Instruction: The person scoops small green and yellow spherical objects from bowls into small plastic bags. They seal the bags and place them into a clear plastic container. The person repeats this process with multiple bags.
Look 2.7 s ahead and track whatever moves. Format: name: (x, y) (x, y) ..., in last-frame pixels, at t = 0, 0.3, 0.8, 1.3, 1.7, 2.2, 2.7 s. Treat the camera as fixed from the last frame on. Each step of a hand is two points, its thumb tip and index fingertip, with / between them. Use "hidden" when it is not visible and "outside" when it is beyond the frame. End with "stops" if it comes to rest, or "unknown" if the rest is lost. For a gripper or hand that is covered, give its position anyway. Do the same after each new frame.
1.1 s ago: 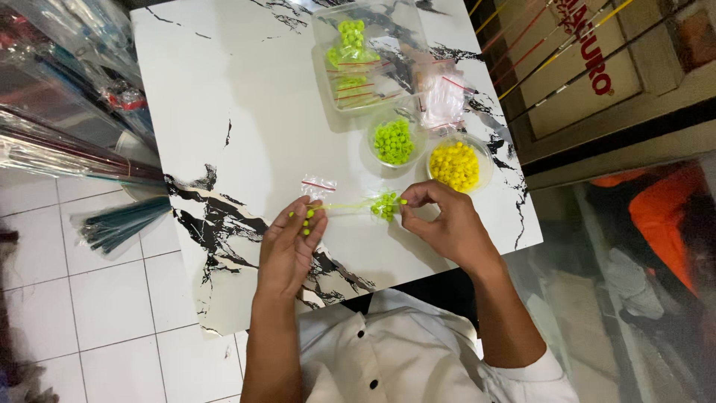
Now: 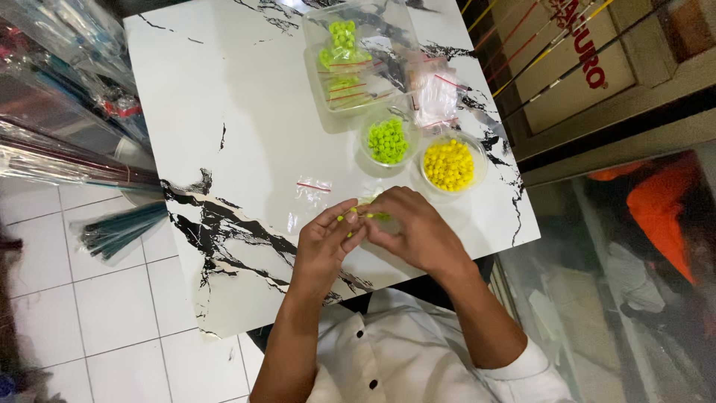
handful of green beads: (348, 216) (335, 212) (317, 198) (379, 131) hidden hidden hidden
left hand: (353, 215)/(355, 199) (339, 207)/(340, 193) (323, 193)/(323, 179) (375, 122)/(379, 109) (382, 125)/(381, 106) (298, 187)/(289, 174) (307, 199)/(294, 182)
right hand: (363, 225)/(364, 214) (394, 215)/(396, 204) (387, 211)/(382, 198) (409, 185)/(401, 174) (415, 171)/(409, 161) (356, 193)/(345, 187) (325, 191)/(321, 184)

